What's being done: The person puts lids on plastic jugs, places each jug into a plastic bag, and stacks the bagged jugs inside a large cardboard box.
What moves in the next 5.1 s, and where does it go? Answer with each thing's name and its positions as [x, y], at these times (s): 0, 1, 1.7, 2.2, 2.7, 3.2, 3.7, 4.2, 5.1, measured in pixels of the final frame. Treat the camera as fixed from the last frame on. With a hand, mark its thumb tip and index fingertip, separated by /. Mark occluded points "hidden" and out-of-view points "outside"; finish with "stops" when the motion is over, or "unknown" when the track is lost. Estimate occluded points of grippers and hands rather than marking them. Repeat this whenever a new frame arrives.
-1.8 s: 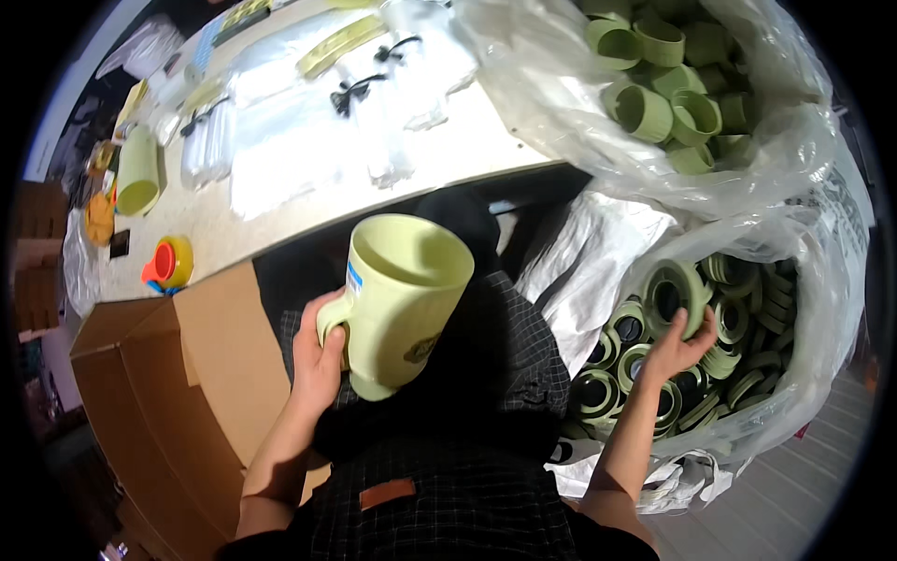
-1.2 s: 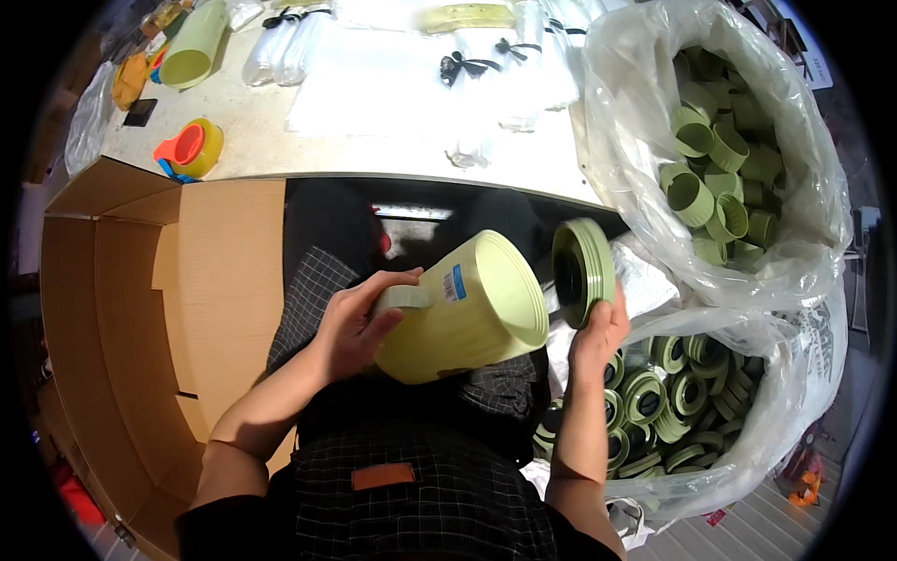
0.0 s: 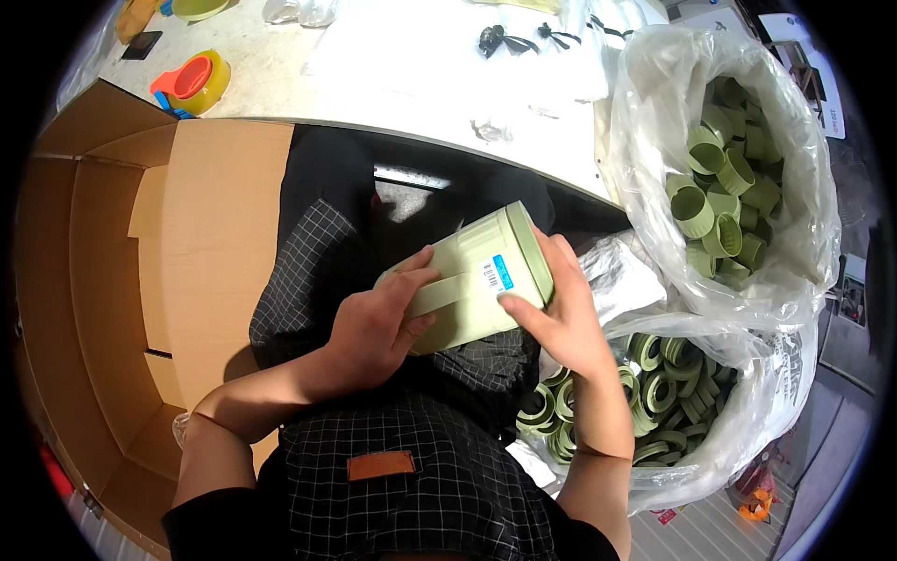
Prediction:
pale green plastic jug: [465, 285] [477, 264] [489, 279] [419, 255] [127, 371] [178, 431] hidden hidden hidden
green ring-shaped lid: [530, 252] [540, 264] [538, 265] [479, 230] hidden hidden hidden hidden hidden
clear plastic bag: hidden [410, 50] [534, 191] [452, 222] [84, 433] [161, 416] hidden hidden hidden
pale green plastic jug: hidden outside outside outside outside outside outside outside [395, 135]
left hand: [426, 315]/[432, 272] [426, 44]/[420, 51] [484, 155]/[480, 163] [348, 291]/[343, 251] [131, 379]/[123, 352] [189, 401]/[186, 380] [330, 248]/[347, 215] [339, 232]/[350, 208] [281, 147]/[307, 129]
right hand: [508, 302]/[526, 233] [569, 177]/[527, 174] [593, 214]/[599, 211] [429, 327]/[446, 290] [369, 353]/[347, 304] [416, 267]/[419, 213] [553, 36]/[573, 29] outside [657, 196]/[698, 206]

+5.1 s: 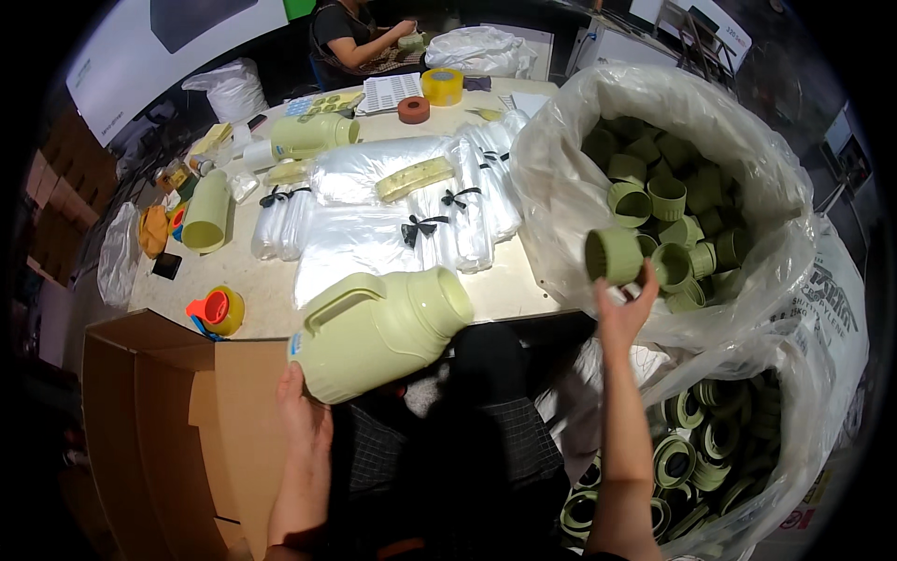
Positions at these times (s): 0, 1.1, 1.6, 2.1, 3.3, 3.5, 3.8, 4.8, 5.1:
pale green plastic jug: [376, 334] [422, 351] [434, 395] [456, 423] [434, 437] [431, 437] [432, 430] [440, 425] [443, 439]
green cup-shaped cap: [614, 257] [495, 432] hidden hidden hidden hidden hidden hidden hidden
green ring-shaped lid: hidden hidden hidden [617, 476] [507, 405] [498, 410] [488, 393] [482, 397] [490, 408]
left hand: [292, 360]/[308, 345] [358, 372]/[346, 324] [385, 397]/[386, 378] [413, 430]/[417, 402] [406, 433]/[422, 415] [398, 438]/[414, 418] [407, 450]/[403, 414] [392, 446]/[393, 422] [415, 449]/[408, 423]
right hand: [602, 284]/[644, 265] [515, 404]/[483, 395] [633, 443]/[655, 434] [612, 475]/[627, 466] [506, 449]/[487, 401] [487, 457]/[481, 405] [482, 422]/[476, 382] [540, 369]/[520, 307] [487, 391]/[480, 347]

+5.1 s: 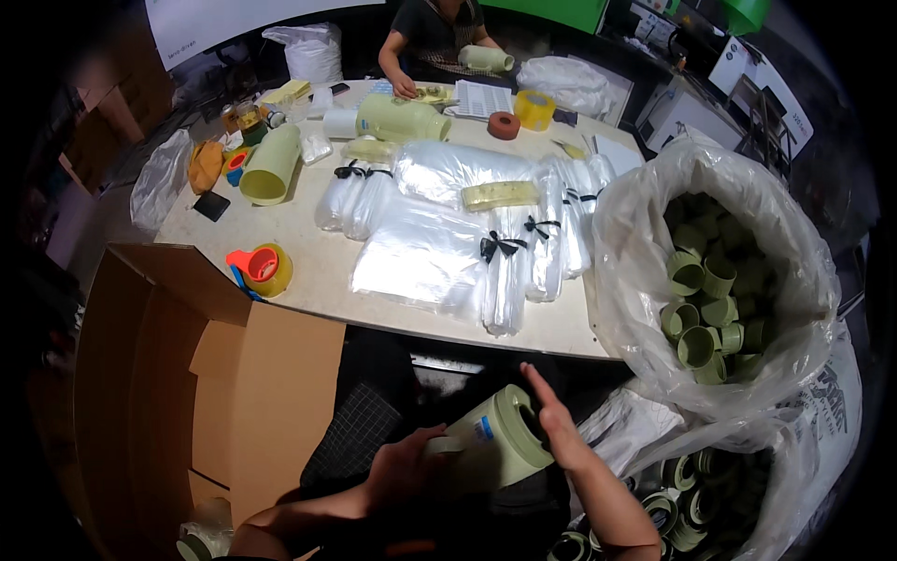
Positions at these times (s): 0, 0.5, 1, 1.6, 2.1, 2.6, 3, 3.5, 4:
pale green plastic jug: [481, 449] [486, 440] [482, 421] [484, 420] [481, 412] [195, 421] [155, 485] [167, 522] [167, 522]
green cup-shaped cap: hidden hidden hidden hidden [429, 466] [202, 503] [146, 500] [160, 528] [160, 528]
green ring-shaped lid: [524, 426] [530, 425] [530, 415] [518, 404] [505, 378] [212, 340] hidden hidden hidden
clear plastic bag: hidden hidden [423, 257] [492, 304] [491, 398] [205, 406] [183, 466] [173, 508] [173, 508]
left hand: [444, 453]/[441, 426] [445, 466]/[449, 439] [426, 273]/[423, 279] [490, 327]/[490, 339] [448, 418]/[439, 379] [183, 440]/[170, 403] [180, 468]/[180, 462] [181, 444]/[169, 423] [275, 184]/[252, 191]
right hand: [535, 410]/[529, 367] [524, 391]/[506, 381] [514, 375]/[508, 360] [528, 355]/[531, 347] [501, 466]/[498, 457] [398, 485]/[381, 453] [451, 466]/[447, 446] [420, 445]/[413, 427] [642, 296]/[662, 272]

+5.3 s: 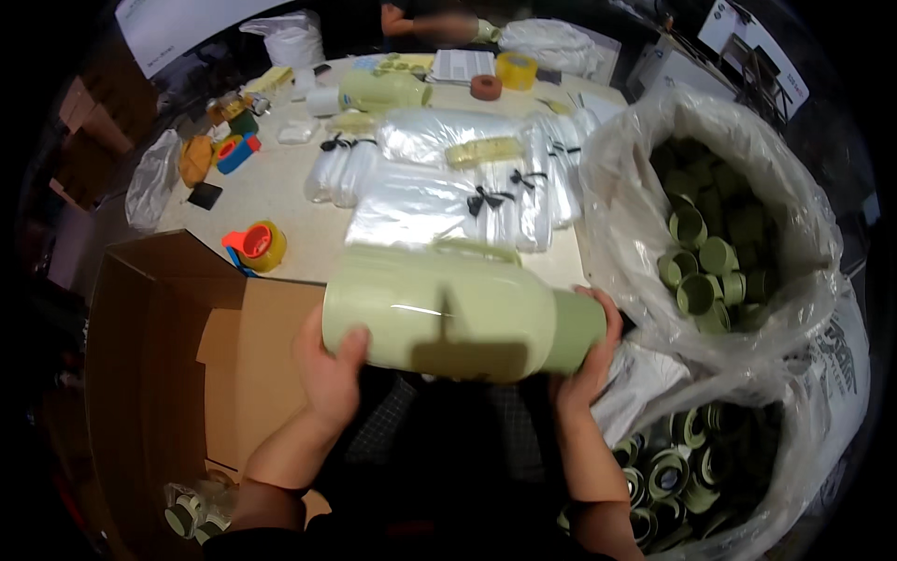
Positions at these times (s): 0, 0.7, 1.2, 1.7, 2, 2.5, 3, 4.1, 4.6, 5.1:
pale green plastic jug: [442, 314] [420, 321] [484, 402] [474, 386] [479, 388] [481, 385] [475, 381] [463, 406] [470, 400] [475, 401]
green cup-shaped cap: [575, 331] [510, 386] hidden hidden hidden hidden hidden hidden hidden hidden
green ring-shaped lid: hidden hidden hidden hidden hidden [644, 432] [571, 383] [535, 383] [526, 362] [520, 374]
left hand: [359, 335]/[366, 315] [366, 307]/[354, 314] [499, 408]/[514, 350] [450, 400]/[461, 354] [440, 395]/[446, 365] [438, 385]/[448, 361] [428, 387]/[436, 363] [430, 404]/[441, 385] [446, 445]/[442, 399] [448, 431]/[453, 392]
right hand: [588, 338]/[572, 296] [538, 360]/[503, 356] [640, 452]/[670, 447] [616, 469]/[643, 482] [618, 466]/[642, 455] [633, 427]/[646, 428] [601, 372]/[587, 368] [521, 431]/[524, 380] [520, 391]/[521, 351] [537, 377]/[509, 314]

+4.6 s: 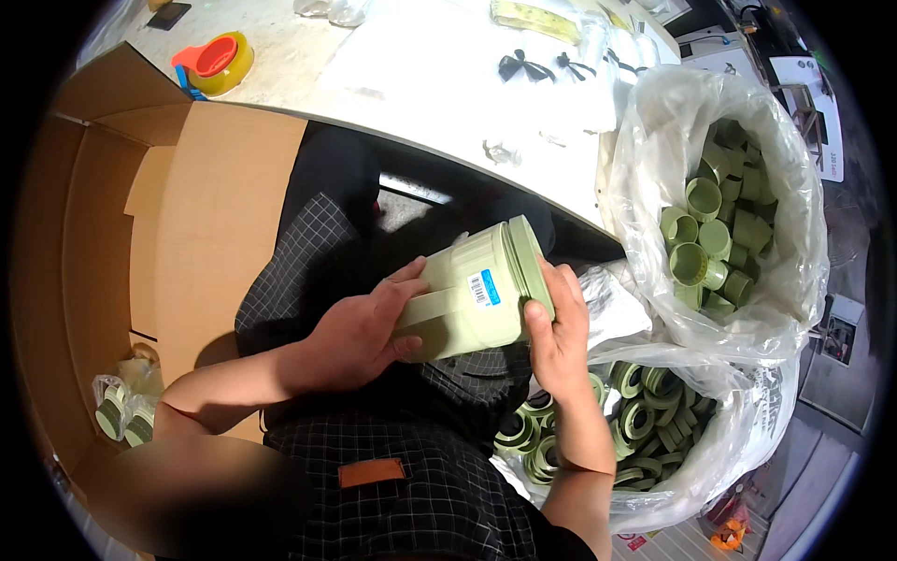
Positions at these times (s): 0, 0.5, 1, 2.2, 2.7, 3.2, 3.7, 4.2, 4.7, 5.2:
pale green plastic jug: [460, 299] [466, 304] [470, 299] [453, 311] [453, 303] [453, 302] [453, 302] [451, 291] [223, 219] [179, 387]
green cup-shaped cap: hidden hidden hidden hidden [363, 314] [364, 308] [364, 308] [316, 333] [256, 365] [171, 408]
green ring-shaped lid: [530, 269] [529, 285] [531, 284] [533, 294] [529, 292] [519, 301] [519, 301] [520, 261] [211, 86] hidden
clear plastic bag: hidden hidden hidden hidden hidden [441, 67] [477, 130] [503, 230] [202, 209] [180, 375]
pale green plastic jug: hidden [407, 68] [407, 68] [338, 76] [192, 14] stops
left hand: [415, 347]/[422, 289] [418, 329]/[435, 282] [422, 326]/[434, 282] [282, 65]/[282, 67] [326, 8]/[310, 1] [425, 73]/[428, 87] [496, 169]/[494, 171] [488, 251]/[495, 197] [194, 304]/[159, 272] [148, 382]/[145, 375]
right hand: [530, 308]/[535, 257] [577, 307]/[538, 210] [640, 215]/[614, 175] [544, 250]/[512, 226] [526, 252]/[510, 222] [547, 186]/[507, 180] [501, 186]/[504, 174] [540, 306]/[541, 288] [349, 365]/[335, 296] [376, 343]/[362, 314]

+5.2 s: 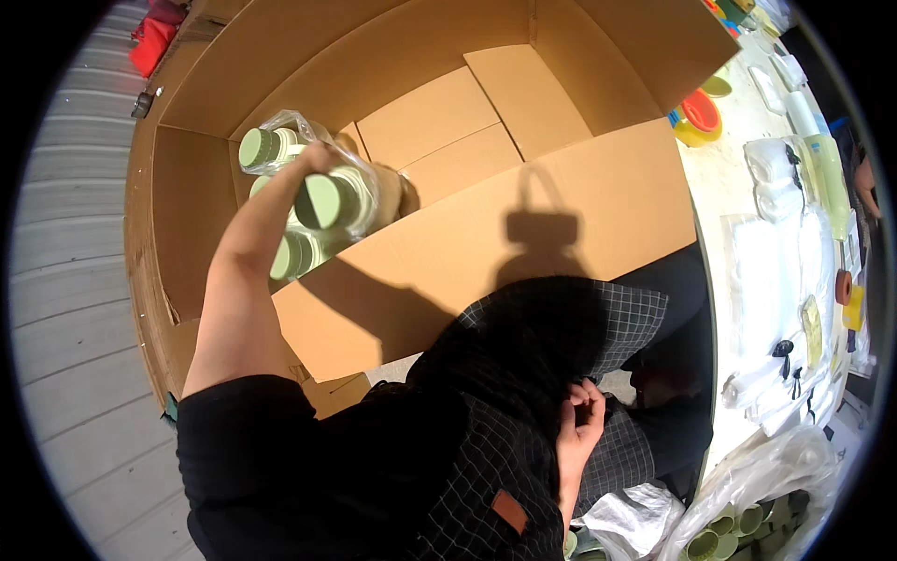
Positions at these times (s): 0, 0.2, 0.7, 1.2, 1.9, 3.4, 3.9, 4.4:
pale green plastic jug: [348, 199] [372, 204] [392, 220] [392, 220] [392, 220] [392, 220] hidden hidden
green cup-shaped cap: [322, 201] [347, 209] [382, 218] [382, 218] [382, 218] [382, 218] hidden hidden
clear plastic bag: [364, 196] [393, 202] [394, 204] hidden hidden hidden hidden hidden
pale green plastic jug: [837, 195] [837, 195] [837, 195] [837, 195] [843, 349] [707, 433] [699, 472] [651, 431]
green cup-shaped cap: hidden hidden hidden hidden hidden [689, 503] [652, 467] [607, 424]
green ring-shaped lid: hidden hidden hidden hidden hidden hidden outside [576, 546]
left hand: [333, 163]/[336, 155] [371, 178]/[369, 174] [492, 115]/[511, 96] [819, 215]/[822, 199] [834, 335]/[837, 330] [705, 322]/[706, 323] [728, 449]/[728, 431] [659, 407]/[670, 379]
right hand: [565, 404]/[584, 380] [570, 396]/[579, 380] [578, 381]/[587, 369] [672, 342]/[682, 335] [738, 401]/[730, 362] [687, 523]/[716, 495] [616, 512]/[630, 517] [565, 544]/[565, 557]

